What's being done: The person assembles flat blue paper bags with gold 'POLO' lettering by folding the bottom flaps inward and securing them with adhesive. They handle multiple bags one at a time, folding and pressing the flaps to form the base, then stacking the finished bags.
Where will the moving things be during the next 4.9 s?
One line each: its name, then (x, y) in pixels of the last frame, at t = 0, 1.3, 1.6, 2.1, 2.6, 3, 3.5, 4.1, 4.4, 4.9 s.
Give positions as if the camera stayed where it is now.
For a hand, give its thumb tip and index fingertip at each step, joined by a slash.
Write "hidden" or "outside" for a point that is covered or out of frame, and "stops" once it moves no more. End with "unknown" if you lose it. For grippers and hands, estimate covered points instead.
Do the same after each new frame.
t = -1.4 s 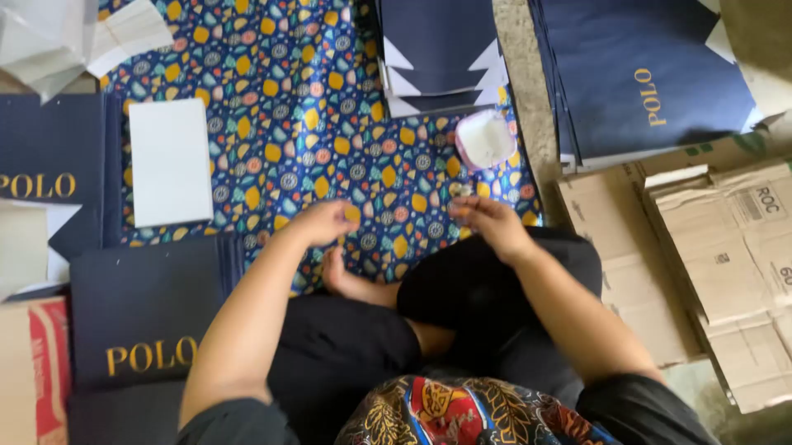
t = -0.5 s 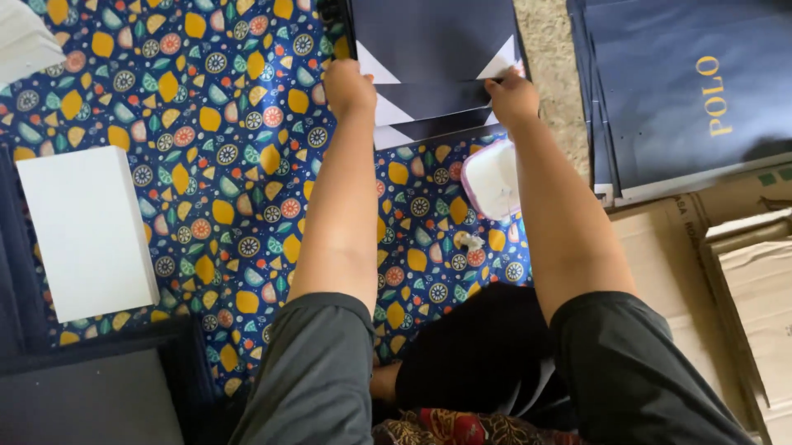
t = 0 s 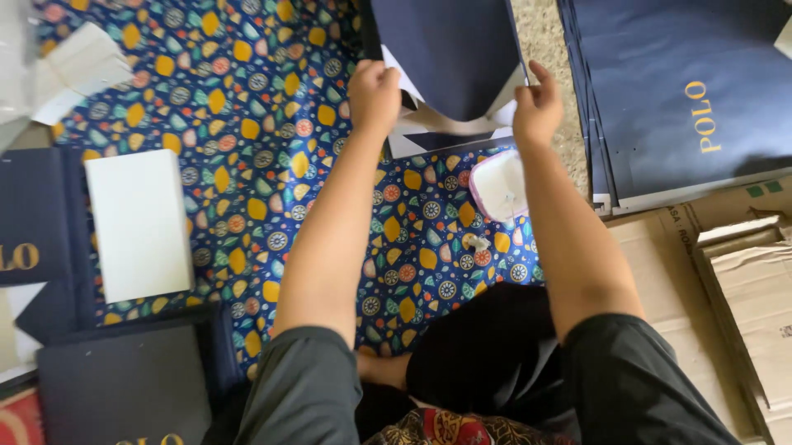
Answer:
navy blue POLO paper bag: (448, 49) outside outside outside outside outside (434, 394) (451, 409) (472, 420) (462, 371)
left hand: (391, 72)/(386, 92) outside outside outside outside outside (349, 435)/(313, 423) (373, 427)/outside outside (413, 400)/(420, 392)
right hand: (526, 92)/(532, 63) outside outside outside outside outside (519, 416)/(495, 355) outside/(495, 429) (495, 444)/(507, 429) (488, 436)/(499, 426)

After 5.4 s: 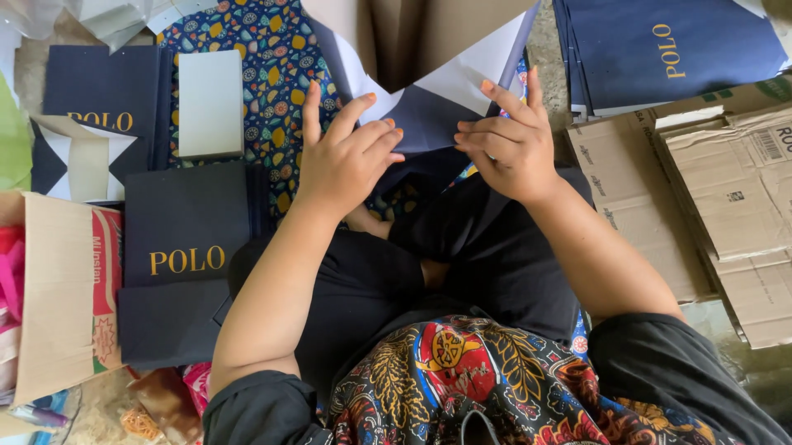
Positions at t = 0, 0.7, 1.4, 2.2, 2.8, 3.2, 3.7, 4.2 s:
navy blue POLO paper bag: (418, 68) (422, 69) (426, 70) (441, 66) (433, 70) (430, 73) (431, 77) (402, 84)
left hand: (402, 139)/(398, 133) (405, 139)/(397, 129) (402, 149)/(390, 133) (396, 146)/(392, 148) (387, 158)/(385, 155) (385, 158)/(379, 163) (385, 105)/(358, 86) (382, 65)/(376, 78)
right hand: (462, 130)/(461, 143) (422, 136)/(429, 139) (410, 140)/(410, 138) (411, 141)/(414, 151) (395, 153)/(397, 150) (396, 155)/(400, 155) (399, 160)/(405, 158) (417, 161)/(429, 140)

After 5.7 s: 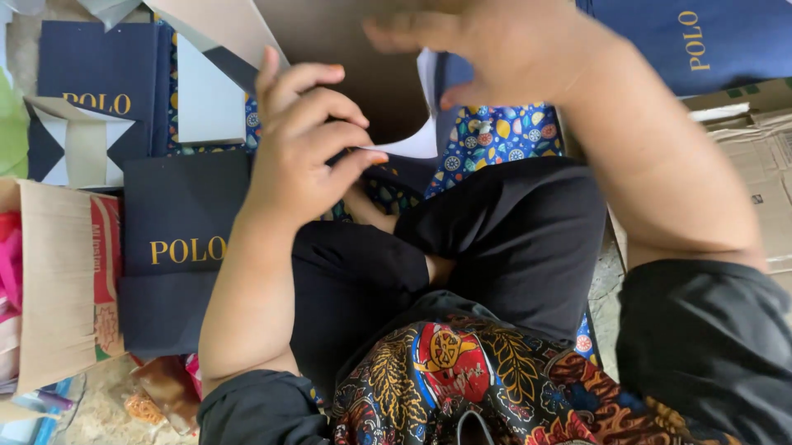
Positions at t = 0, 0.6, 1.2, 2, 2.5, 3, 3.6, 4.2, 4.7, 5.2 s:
navy blue POLO paper bag: (359, 74) (391, 85) (412, 89) (432, 80) (425, 83) (437, 82) (434, 78) (449, 76) (440, 72) (430, 76)
left hand: (387, 144)/(357, 143) (400, 141)/(373, 139) (393, 120)/(369, 129) (453, 173)/(376, 114) (425, 151)/(368, 106) (416, 145)/(360, 110) (425, 162)/(415, 141) (421, 152)/(420, 159) (412, 154)/(371, 108) (425, 162)/(428, 112)
right hand: (455, 96)/(395, 42) (477, 197)/(429, 194) (445, 162)/(410, 160) (434, 134)/(389, 118) (404, 121)/(376, 75) (436, 157)/(431, 131) (431, 148)/(432, 137) (433, 140)/(432, 146) (424, 155)/(423, 154) (443, 159)/(444, 160)

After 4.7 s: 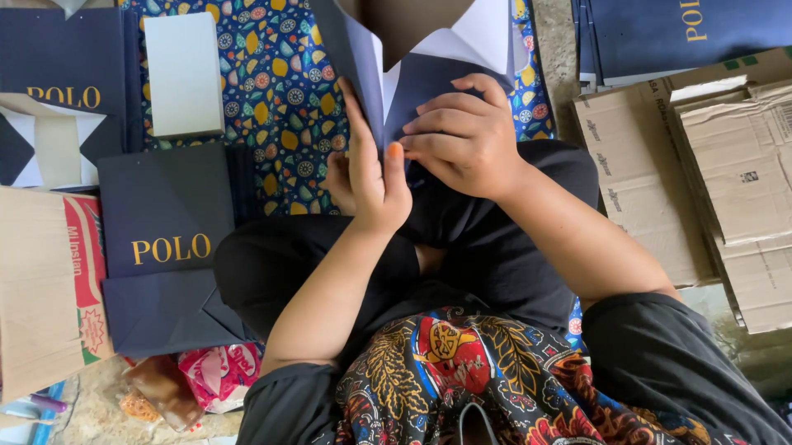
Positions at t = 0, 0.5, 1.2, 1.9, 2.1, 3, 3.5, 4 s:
navy blue POLO paper bag: (418, 56) (408, 61) (376, 46) (367, 51) (370, 51) (376, 50) (377, 49) (358, 50)
left hand: (393, 145)/(347, 97) (406, 154)/(407, 100) (400, 74)/(403, 103) (424, 98)/(414, 130) (420, 94)/(417, 127) (414, 84)/(395, 94) (391, 72)/(366, 89) (387, 72)/(357, 97)
right hand: (405, 147)/(404, 145) (426, 150)/(427, 150) (425, 132)/(436, 113) (429, 139)/(443, 130) (432, 134)/(443, 137) (433, 141)/(440, 137) (404, 128)/(413, 104) (422, 127)/(429, 130)

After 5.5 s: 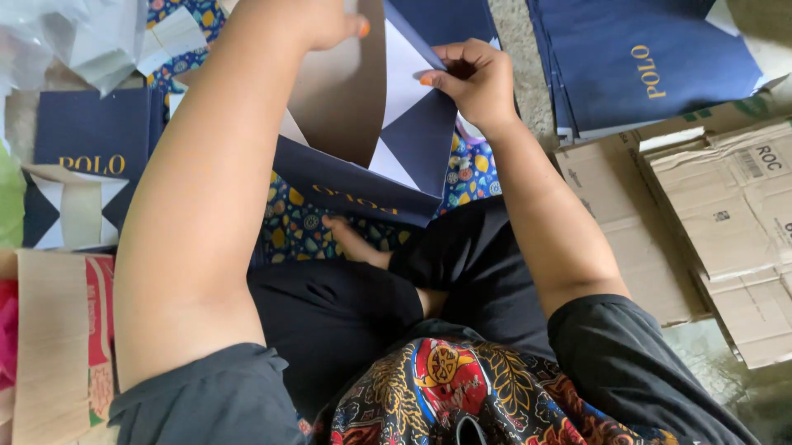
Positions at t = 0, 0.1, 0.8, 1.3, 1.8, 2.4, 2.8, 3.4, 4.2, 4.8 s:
navy blue POLO paper bag: (346, 117) (348, 108) (338, 112) (339, 117) (338, 115) (344, 110) (355, 99) (379, 97) (379, 108) (362, 112)
left hand: (365, 20)/outside (354, 20)/(320, 14) (390, 28)/(384, 4) (377, 32)/(382, 9) (380, 10)/(383, 20) outside/(385, 16) unknown
right hand: (420, 76)/(429, 56) (423, 68)/(432, 50) (422, 14)/(409, 38) (393, 45)/(395, 31) (406, 30)/(411, 40) (436, 74)/(438, 80) (459, 64)/(458, 66) (466, 113)/(459, 101) (436, 163)/(434, 157) (432, 179)/(435, 177)

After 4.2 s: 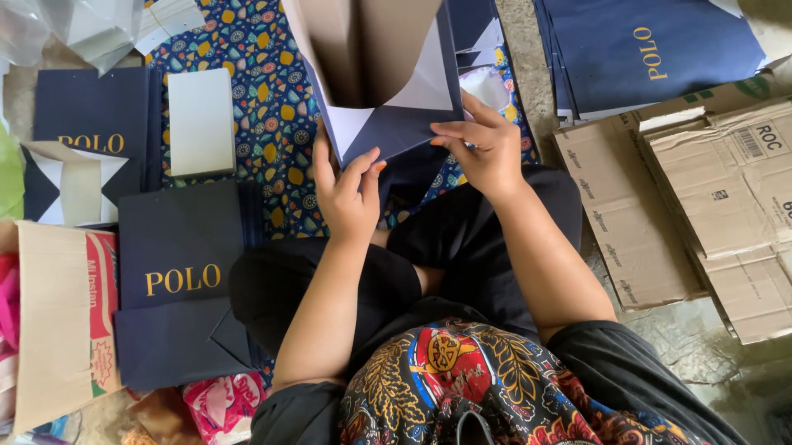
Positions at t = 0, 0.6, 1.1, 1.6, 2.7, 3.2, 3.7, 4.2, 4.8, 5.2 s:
navy blue POLO paper bag: (377, 74) (360, 76) (366, 71) (406, 67) (422, 87) (420, 100) (387, 90) (390, 66) (392, 63) (392, 59)
left hand: (377, 157)/(374, 149) (440, 186)/(391, 146) (377, 167)/(375, 174) (262, 131)/(242, 135) (385, 149)/(368, 111) (384, 166)/(372, 169) (326, 101)/(310, 109) (339, 78)/(331, 42) (397, 131)/(387, 115) (407, 148)/(390, 121)
right hand: (434, 133)/(432, 125) (430, 147)/(433, 144) (502, 75)/(530, 24) (529, 0)/outside (440, 100)/(444, 91) (467, 212)/(454, 206) (425, 124)/(463, 99) (421, 133)/(420, 85) (419, 141)/(425, 122) (426, 137)/(432, 126)

